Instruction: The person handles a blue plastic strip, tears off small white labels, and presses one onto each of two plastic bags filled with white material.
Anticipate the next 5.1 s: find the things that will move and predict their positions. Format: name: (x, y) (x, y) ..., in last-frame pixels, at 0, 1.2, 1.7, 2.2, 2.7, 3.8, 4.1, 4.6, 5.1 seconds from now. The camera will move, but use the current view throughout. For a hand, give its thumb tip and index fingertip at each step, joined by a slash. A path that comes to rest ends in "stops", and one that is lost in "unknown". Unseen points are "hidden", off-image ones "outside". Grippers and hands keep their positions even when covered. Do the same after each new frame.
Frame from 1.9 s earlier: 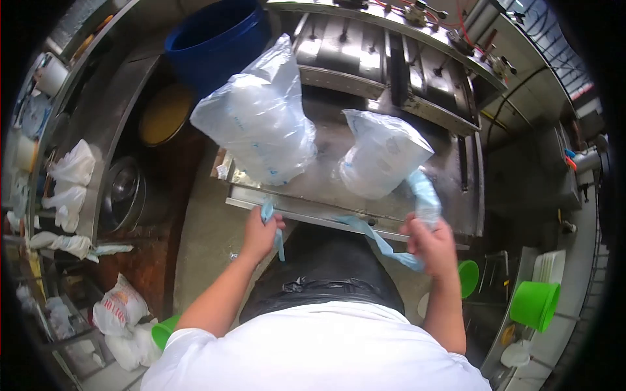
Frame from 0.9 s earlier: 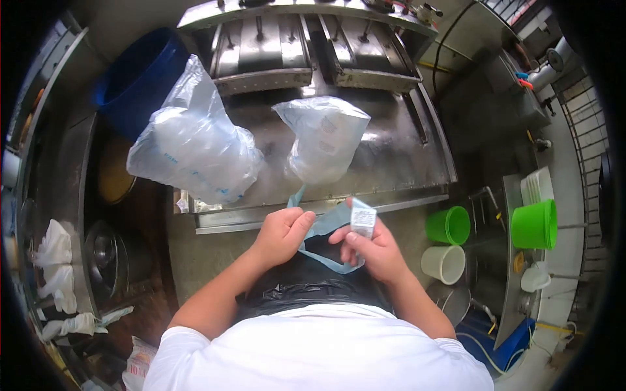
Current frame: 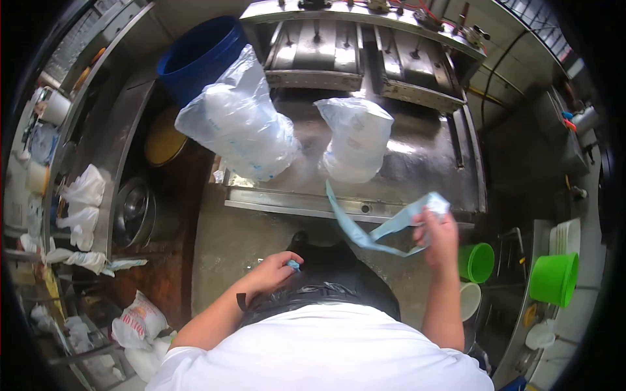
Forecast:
long blue label backing strip: (389, 227) (340, 238) (352, 239) (349, 207) (349, 209) (356, 214) (344, 204) (324, 208) (305, 208)
short torn blue strip piece: (293, 265) (246, 196) (235, 193) stops
small white printed label: (437, 204) (369, 218) (368, 222) (342, 219) (336, 209) (331, 213) (300, 181) (333, 191) (311, 197)
left hand: (294, 269)/(302, 264) (241, 192)/(239, 193) (257, 210)/(241, 195) (310, 213)/(317, 221) (316, 197)/(312, 188) (321, 210)/(324, 209) (301, 180)/(302, 182) (313, 209)/(316, 194) (294, 188)/(298, 175)
right hand: (429, 208)/(425, 205) (359, 221)/(356, 219) (357, 226)/(354, 224) (332, 230)/(327, 224) (337, 220)/(332, 217) (332, 222)/(325, 222) (341, 219)/(334, 209) (337, 212)/(329, 191) (321, 214)/(310, 204)

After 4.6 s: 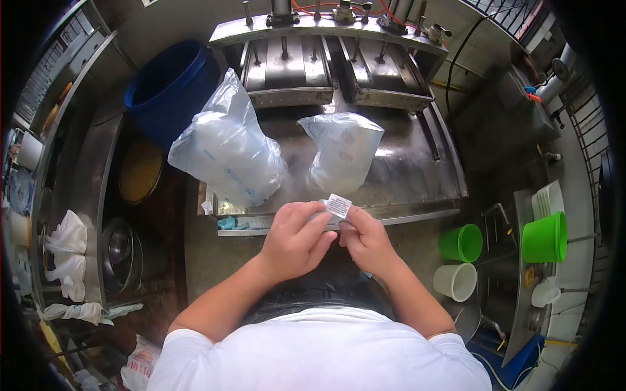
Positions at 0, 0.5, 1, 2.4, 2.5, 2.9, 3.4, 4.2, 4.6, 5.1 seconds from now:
long blue label backing strip: (333, 223) (314, 227) (296, 221) (312, 211) (326, 207) (380, 219) (386, 221) (380, 223) (376, 227) (389, 231)
translucent plastic bag: (225, 140) (225, 140) (225, 140) (221, 94) (259, 106) (339, 142) (332, 161) (331, 155) (334, 158) (328, 176)
small white printed label: (338, 205) (320, 215) (297, 209) hidden hidden hidden (300, 140) (279, 168) (269, 181) (261, 206)
left hand: (327, 226)/(330, 211) (304, 209)/(305, 196) (282, 202)/(284, 197) (211, 129)/(215, 122) (248, 131)/(252, 128) (361, 173)/(359, 166) (284, 136)/(282, 137) (273, 147)/(265, 121) (270, 168)/(266, 140) (233, 139)/(260, 137)
right hand: (346, 225)/(334, 206) (331, 229)/(319, 221) (309, 222)/(292, 207) (313, 158)/(295, 157) (332, 159)/(305, 153) (377, 177)/(365, 177) (382, 185)/(376, 186) (395, 189)/(394, 180) (397, 181)/(395, 177) (409, 188)/(407, 177)

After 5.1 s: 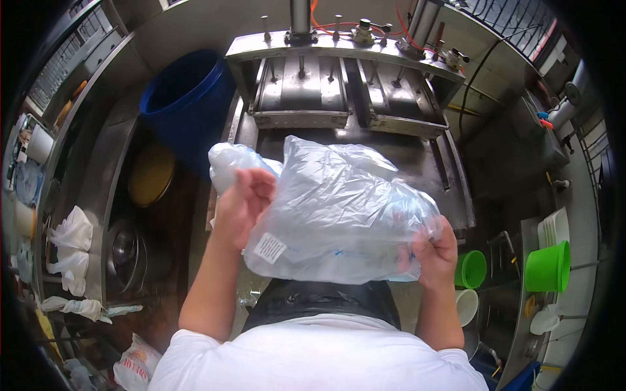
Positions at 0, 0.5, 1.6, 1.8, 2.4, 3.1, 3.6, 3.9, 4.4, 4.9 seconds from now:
long blue label backing strip: (393, 274) (405, 278) (395, 234) (401, 227) (383, 198) (396, 207) (358, 246) (364, 233) (357, 248) (360, 245)
translucent plastic bag: (337, 213) (326, 243) (348, 183) (354, 183) (347, 197) (360, 194) stops
translucent plastic bag: (233, 162) (233, 162) (233, 162) (233, 162) (233, 162) (233, 162) (233, 162) (233, 162) (239, 181) (236, 174)
left hand: (245, 176)/(273, 175) (342, 220)/(354, 218) (331, 169)/(334, 174) (334, 170)/(344, 174) (341, 190)/(343, 189) (338, 228)/(316, 196) (331, 222)/(312, 191) (229, 181)/(205, 171) (213, 168)/(206, 169) (197, 143)/(195, 147)
right hand: (416, 237)/(416, 226) (399, 250)/(390, 252) (396, 202)/(392, 206) (388, 188)/(384, 180) (373, 206)/(367, 203) (394, 206)/(392, 201) (350, 222)/(354, 217) (356, 236)/(356, 237) (348, 238)/(347, 241) (347, 243)/(346, 245)

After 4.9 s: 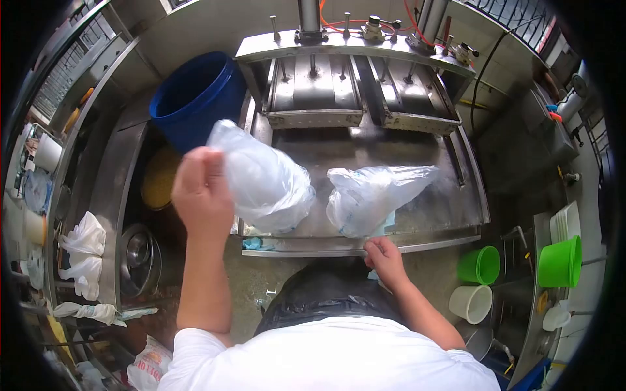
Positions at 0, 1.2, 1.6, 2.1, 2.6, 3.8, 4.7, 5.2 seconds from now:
long blue label backing strip: (379, 244) (390, 256) (417, 243) (409, 244) (404, 245) (387, 220) (365, 236) (338, 247)
translucent plastic bag: (259, 178) (367, 200) (383, 218) (407, 260) (358, 212) (355, 200) stops
small white printed label: hidden hidden hidden hidden hidden hidden (367, 257) (346, 259)
left hand: (217, 148)/(215, 152) (354, 185)/(348, 179) (373, 177)/(368, 167) (385, 235)/(378, 243) (346, 186)/(346, 189) (364, 232)/(361, 201) (365, 236)/(371, 235) (337, 238)/(343, 241)
right hand: (367, 243)/(366, 244) (388, 215)/(386, 217) (428, 204)/(429, 197) (448, 205)/(443, 207) (388, 189)/(387, 195) (378, 209)/(376, 199) (370, 262)/(379, 233) (349, 265)/(346, 262)

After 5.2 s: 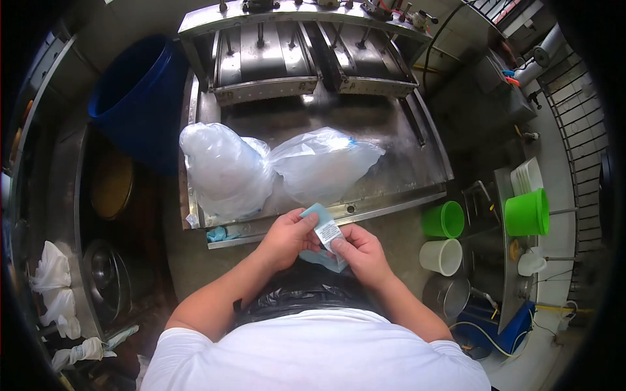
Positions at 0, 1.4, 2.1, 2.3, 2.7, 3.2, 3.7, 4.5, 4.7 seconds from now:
long blue label backing strip: (317, 223) (356, 251) (356, 235) (366, 230) (364, 223) (352, 242) (360, 229) (363, 245) (356, 234)
small white printed label: (329, 234) (353, 238) (351, 241) (353, 244) (348, 243) (346, 242) (347, 236) (363, 223) (364, 220)
left hand: (314, 213)/(320, 216) (338, 236)/(344, 239) (352, 247)/(350, 237) (349, 246)/(350, 238) (341, 237)/(342, 234) (328, 231)/(325, 227) (340, 232)/(338, 231) (359, 240)/(366, 230) (354, 233)/(351, 224)
right hand: (335, 240)/(330, 238) (361, 244)/(354, 242) (351, 247)/(349, 240) (353, 248)/(352, 242) (357, 246)/(353, 241) (354, 242)/(350, 238) (358, 242)/(354, 238) (358, 232)/(344, 213) (363, 231)/(351, 210)

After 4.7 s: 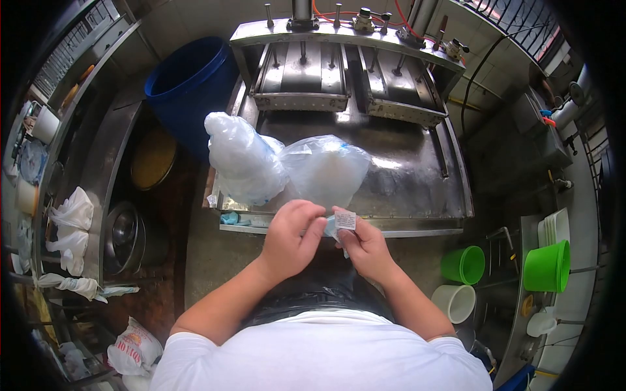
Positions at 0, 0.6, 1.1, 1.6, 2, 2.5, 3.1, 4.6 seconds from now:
long blue label backing strip: (335, 231) (345, 233) (342, 224) (338, 246) (342, 235) (397, 194) (378, 191) (323, 235)
small white printed label: (345, 220) (333, 220) (326, 246) (332, 215) (334, 193) (336, 179) (337, 163) (324, 189)
left hand: (325, 223)/(322, 213) (321, 217)/(320, 218) (324, 240)/(324, 235) (324, 215)/(322, 212) (322, 188)/(319, 188) (334, 173)/(327, 173) (331, 166)/(316, 167) (323, 222)/(324, 226)
right hand: (343, 230)/(334, 207) (348, 233)/(340, 220) (332, 246)/(333, 240) (337, 227)/(332, 213) (344, 227)/(341, 211) (351, 173)/(374, 153) (347, 168)/(355, 167) (333, 244)/(330, 239)

